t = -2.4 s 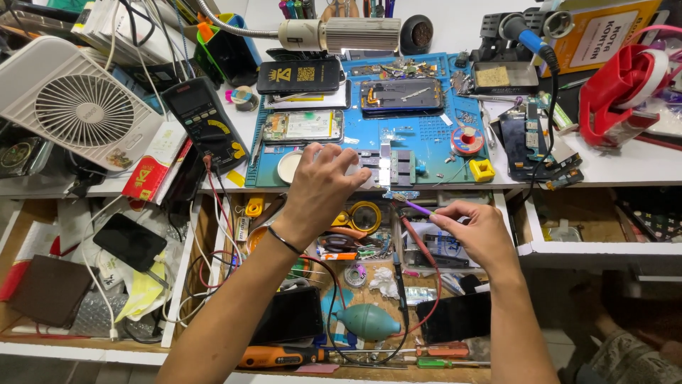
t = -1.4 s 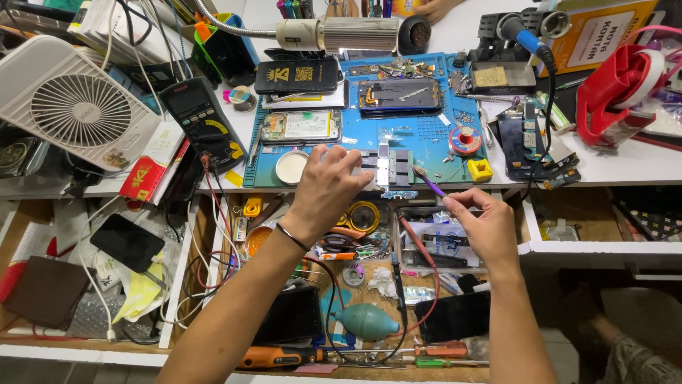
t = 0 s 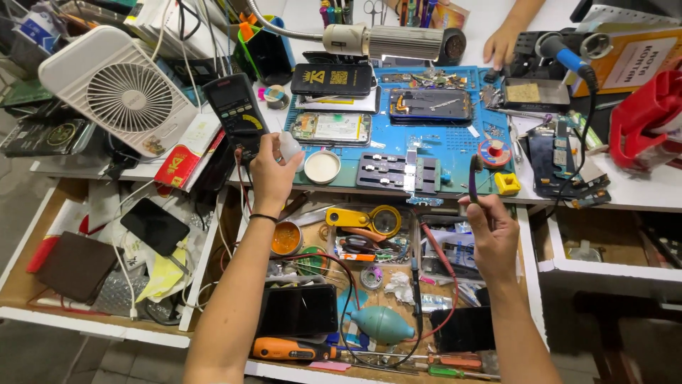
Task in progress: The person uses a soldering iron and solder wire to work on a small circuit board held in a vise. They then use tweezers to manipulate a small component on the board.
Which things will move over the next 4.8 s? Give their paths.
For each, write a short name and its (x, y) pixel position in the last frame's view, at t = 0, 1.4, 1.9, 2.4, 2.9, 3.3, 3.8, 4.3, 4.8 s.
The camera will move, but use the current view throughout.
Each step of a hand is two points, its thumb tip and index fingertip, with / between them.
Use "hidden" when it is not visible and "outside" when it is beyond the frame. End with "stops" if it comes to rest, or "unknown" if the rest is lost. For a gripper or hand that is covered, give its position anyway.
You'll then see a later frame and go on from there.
purple toothbrush: (473, 183) (408, 211) (407, 210) (398, 206) (415, 215) (387, 200) (408, 212) (398, 205) (415, 220)
left hand: (302, 155)/(280, 136) (392, 236)/(403, 214) (393, 236)/(404, 214) (383, 231)/(391, 207) (395, 240)/(406, 216) (376, 228)/(385, 205) (393, 239)/(403, 217) (383, 233)/(392, 210) (394, 240)/(403, 219)
right hand: (473, 204)/(462, 204) (454, 221)/(446, 197) stops

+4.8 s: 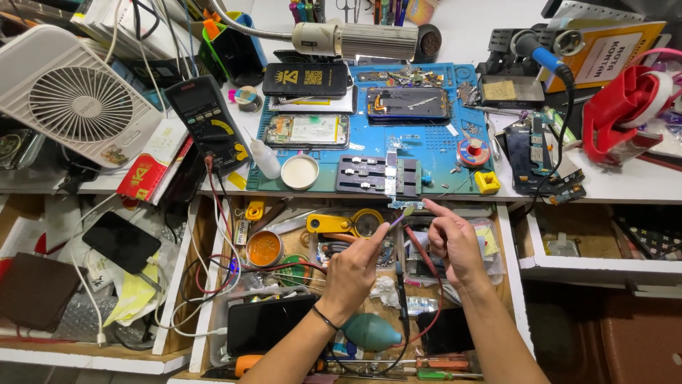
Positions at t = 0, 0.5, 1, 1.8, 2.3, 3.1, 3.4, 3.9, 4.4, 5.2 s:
purple toothbrush: (394, 223) (384, 216) (394, 223) (393, 221) (376, 208) (387, 214) (393, 219) (385, 217) (367, 204) (350, 193)
left hand: (374, 244)/(383, 222) (368, 244)/(377, 219) (372, 243)/(382, 220) (370, 242)/(380, 219) (360, 235)/(367, 211) (371, 242)/(381, 217) (374, 245)/(385, 221) (371, 245)/(382, 220) (356, 236)/(364, 210) (341, 229)/(345, 204)

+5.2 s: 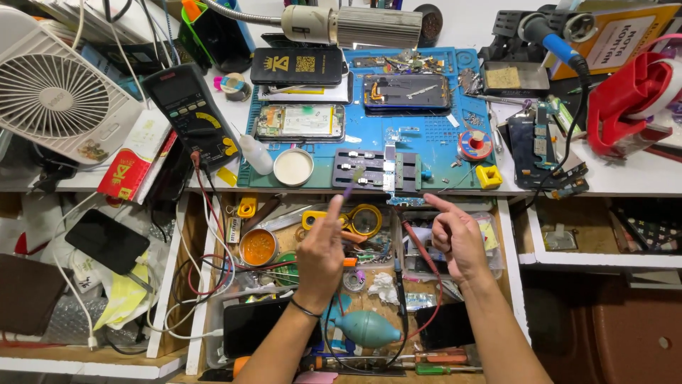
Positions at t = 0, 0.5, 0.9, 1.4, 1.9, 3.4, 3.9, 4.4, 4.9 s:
purple toothbrush: (347, 192) (353, 256) (358, 259) (363, 257) (369, 258) hidden hidden hidden hidden
tiny metal component: hidden hidden hidden hidden (411, 235) (388, 244) (387, 244) (384, 242) (385, 238)
left hand: (338, 230)/(342, 203) (341, 263)/(348, 254) (347, 271)/(348, 261) (346, 269)/(350, 259) (364, 257)/(370, 237) (388, 248)/(389, 236) stops
right hand: (441, 217)/(431, 193) (462, 196)/(456, 184) (447, 180)/(451, 175) (449, 174)/(454, 179) (421, 229)/(418, 223) (396, 238)/(386, 250) (392, 243)/(384, 245) (388, 243)/(375, 241) (391, 236)/(386, 248)

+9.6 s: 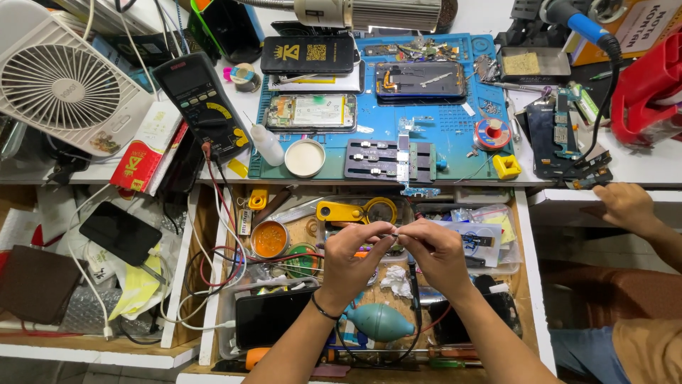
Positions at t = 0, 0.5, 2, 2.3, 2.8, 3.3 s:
left hand: (394, 238)/(394, 224) (394, 234)/(398, 231) (400, 235)/(405, 235) stops
right hand: (396, 233)/(389, 233) (394, 233)/(388, 233) (400, 227)/(398, 246) stops

